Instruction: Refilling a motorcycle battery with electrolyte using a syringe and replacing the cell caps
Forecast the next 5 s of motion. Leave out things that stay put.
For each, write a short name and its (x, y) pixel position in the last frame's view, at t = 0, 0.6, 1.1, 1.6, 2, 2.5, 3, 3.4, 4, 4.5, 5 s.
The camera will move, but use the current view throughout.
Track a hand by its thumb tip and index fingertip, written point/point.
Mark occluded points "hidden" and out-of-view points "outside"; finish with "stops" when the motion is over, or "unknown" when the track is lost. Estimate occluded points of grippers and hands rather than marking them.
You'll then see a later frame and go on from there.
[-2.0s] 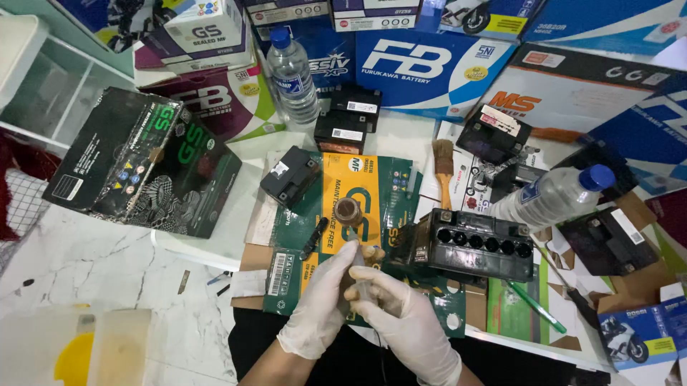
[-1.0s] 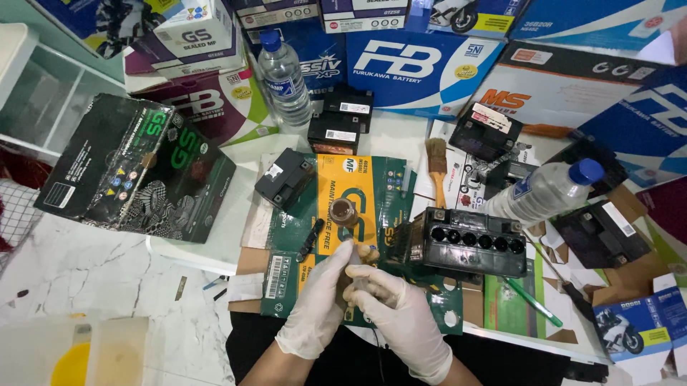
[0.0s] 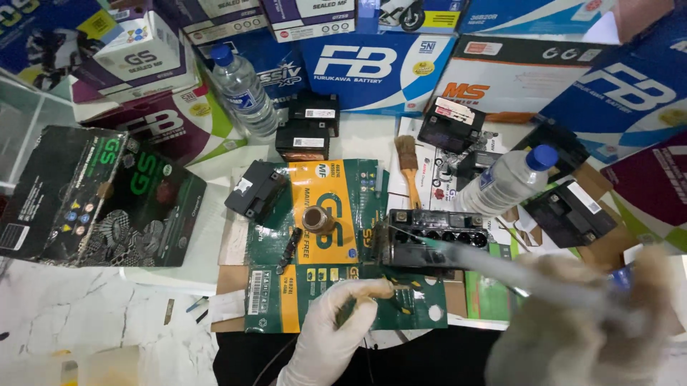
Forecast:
clear plastic syringe: (515, 274) (524, 230) (502, 222) (504, 198) (499, 192) (473, 192) (460, 191) (460, 186) (441, 183) (436, 200) (447, 200)
left hand: (369, 308)/(385, 294) (436, 278)/(388, 190) (428, 258)/(412, 203) (431, 261)/(411, 205) (431, 261)/(411, 202) (436, 262)/(411, 201) (435, 265)/(411, 203) (439, 264)/(409, 203) (398, 221)/(412, 186) (425, 232)/(431, 198) (433, 232)/(434, 201)
right hand: (579, 302)/(654, 264) (547, 236)/(598, 174) (506, 227)/(558, 169) (540, 174)/(531, 122) (522, 172)/(514, 144) (497, 172)/(468, 163) (477, 173)/(447, 169) (490, 151)/(456, 168) (456, 157)/(436, 145) (436, 200)/(424, 178) (454, 196)/(438, 168)

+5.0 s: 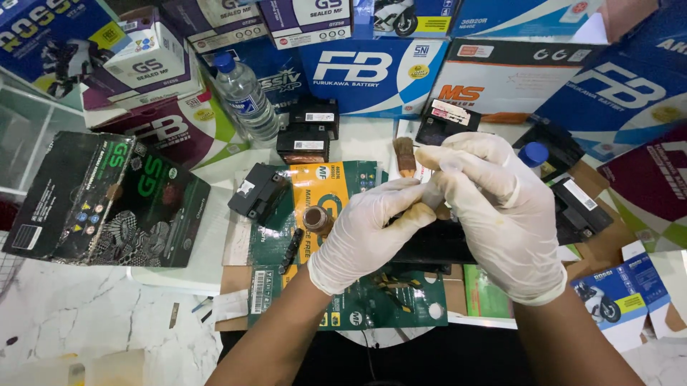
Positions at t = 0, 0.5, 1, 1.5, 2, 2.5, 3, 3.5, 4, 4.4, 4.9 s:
clear plastic syringe: (437, 189) (438, 186) (440, 184) (440, 185) (440, 185) (441, 183) (444, 181) (445, 180) stops
left hand: (426, 220)/(426, 191) (428, 220)/(431, 188) (427, 220)/(428, 191) (428, 222)/(428, 191) (426, 223)/(426, 191) (426, 223)/(430, 192) (428, 222)/(430, 192) (426, 224)/(433, 194) (428, 226)/(427, 194) (429, 224)/(429, 190) (429, 192)/(438, 165)
right hand: (442, 183)/(427, 158) (446, 180)/(433, 153) (448, 179)/(435, 150) (446, 179)/(435, 149) (448, 176)/(433, 148) (450, 175)/(439, 144) (452, 170)/(440, 141) (454, 169)/(448, 136) (459, 165)/(450, 133) (459, 162)/(447, 140) (450, 166)/(440, 143)

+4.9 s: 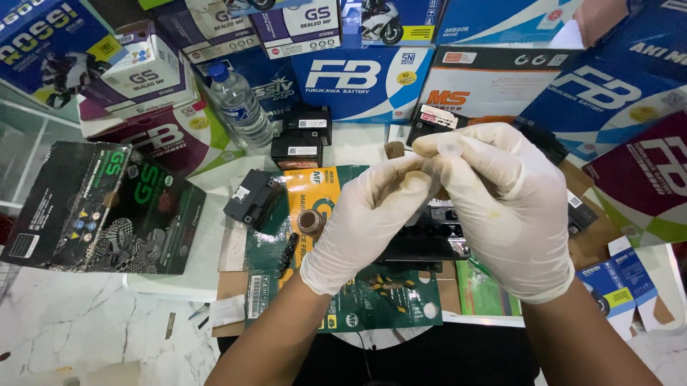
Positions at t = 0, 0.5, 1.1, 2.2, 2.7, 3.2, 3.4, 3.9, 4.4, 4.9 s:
clear plastic syringe: (434, 174) (435, 174) (438, 172) (443, 169) (442, 169) (444, 168) (445, 168) stops
left hand: (419, 192)/(427, 165) (425, 202)/(434, 171) (432, 200)/(441, 170) (436, 200)/(444, 173) (437, 196)/(447, 178) (436, 201)/(446, 172) (438, 198)/(447, 176) (436, 200)/(446, 179) (434, 201)/(443, 179) (435, 203)/(442, 175)
right hand: (437, 165)/(427, 143) (436, 171)/(430, 136) (445, 164)/(435, 129) (448, 158)/(449, 118) (447, 158)/(446, 115) (451, 156)/(450, 113) (451, 157)/(451, 113) (452, 154)/(451, 114) (458, 153)/(459, 112) (459, 151)/(459, 109)

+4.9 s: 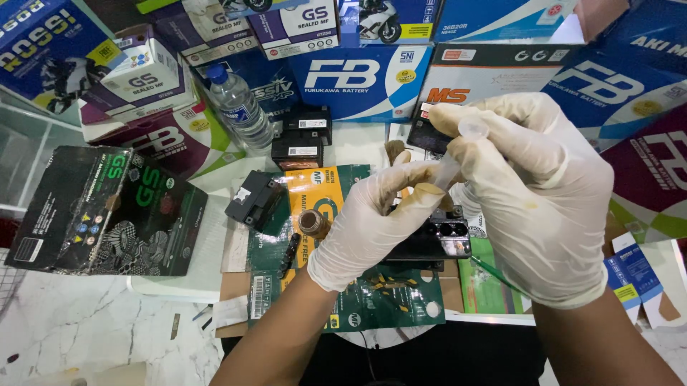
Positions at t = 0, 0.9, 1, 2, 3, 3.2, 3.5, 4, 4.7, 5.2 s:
clear plastic syringe: (448, 166) (449, 164) (450, 164) (449, 164) (455, 163) (456, 164) (454, 171) (299, 253) (305, 320) (300, 312)
left hand: (434, 203)/(440, 176) (432, 204)/(441, 181) (433, 205)/(440, 180) (432, 204)/(440, 175) (438, 198)/(450, 182) (439, 199)/(450, 183) (441, 201)/(453, 186) (303, 277)/(284, 250) (299, 342)/(286, 296) (275, 378)/(277, 288)
right hand: (457, 150)/(455, 109) (463, 146)/(454, 107) (466, 146)/(454, 106) (460, 143)/(456, 104) (472, 141)/(464, 101) (471, 143)/(460, 103) (469, 164)/(456, 113) (388, 366)/(402, 280) outside/(310, 285) outside/(291, 296)

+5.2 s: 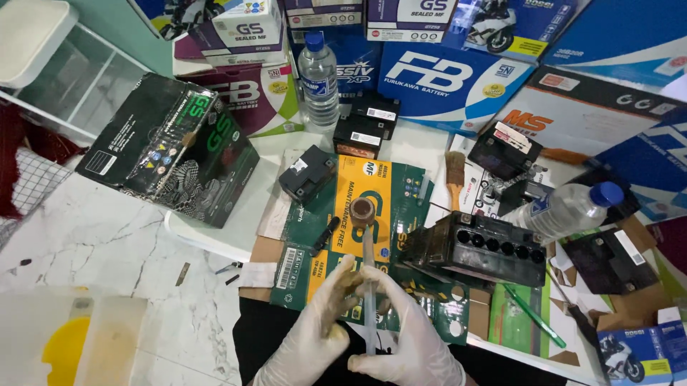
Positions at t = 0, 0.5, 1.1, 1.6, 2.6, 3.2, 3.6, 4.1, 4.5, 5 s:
clear plastic syringe: (369, 289) (366, 287) (365, 284) (365, 284) (364, 281) (365, 280) (365, 278) (365, 276) stops
left hand: (330, 345)/(352, 260) (356, 358)/(356, 256) (369, 352)/(355, 254) (364, 355)/(359, 254) (371, 339)/(361, 256) (371, 336)/(361, 257) (374, 334)/(362, 258) (379, 330)/(363, 258) (380, 326)/(364, 258) (379, 317)/(365, 257)
right hand: (358, 366)/(360, 271) (364, 352)/(358, 268) (366, 348)/(358, 264) (357, 347)/(360, 266) (365, 336)/(361, 267) (355, 337)/(358, 267) (360, 336)/(359, 269) (355, 326)/(361, 268) (359, 320)/(362, 267) (362, 319)/(364, 268)

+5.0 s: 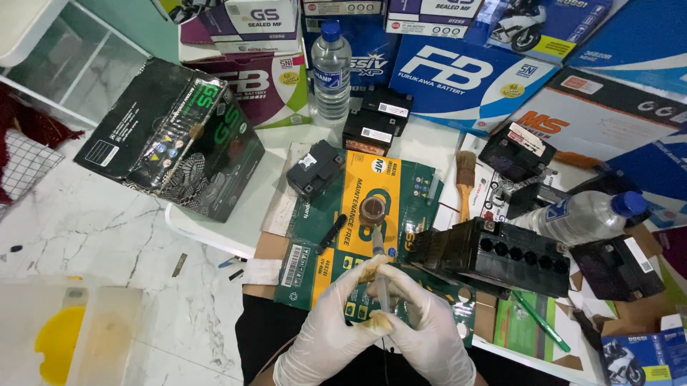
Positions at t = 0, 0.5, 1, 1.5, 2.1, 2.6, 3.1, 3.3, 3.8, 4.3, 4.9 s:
clear plastic syringe: (381, 273) (382, 273) (381, 271) (381, 270) (380, 268) (380, 266) (380, 265) (380, 265) (381, 263) (437, 271) outside
left hand: (397, 322)/(381, 258) (397, 317)/(383, 259) (393, 317)/(382, 263) (388, 315)/(383, 262) (386, 311)/(383, 262) (391, 304)/(383, 263) (388, 301)/(384, 266) (388, 301)/(385, 265) (387, 296)/(383, 264) (347, 278)/(359, 242) (441, 294)/(452, 244)
right hand: (374, 321)/(376, 268) (375, 319)/(377, 269) (378, 315)/(376, 270) (378, 310)/(377, 270) (376, 307)/(376, 269) (378, 304)/(378, 270) (377, 302)/(378, 271) (378, 299)/(378, 271) (379, 301)/(380, 270) (438, 319)/(454, 280) outside

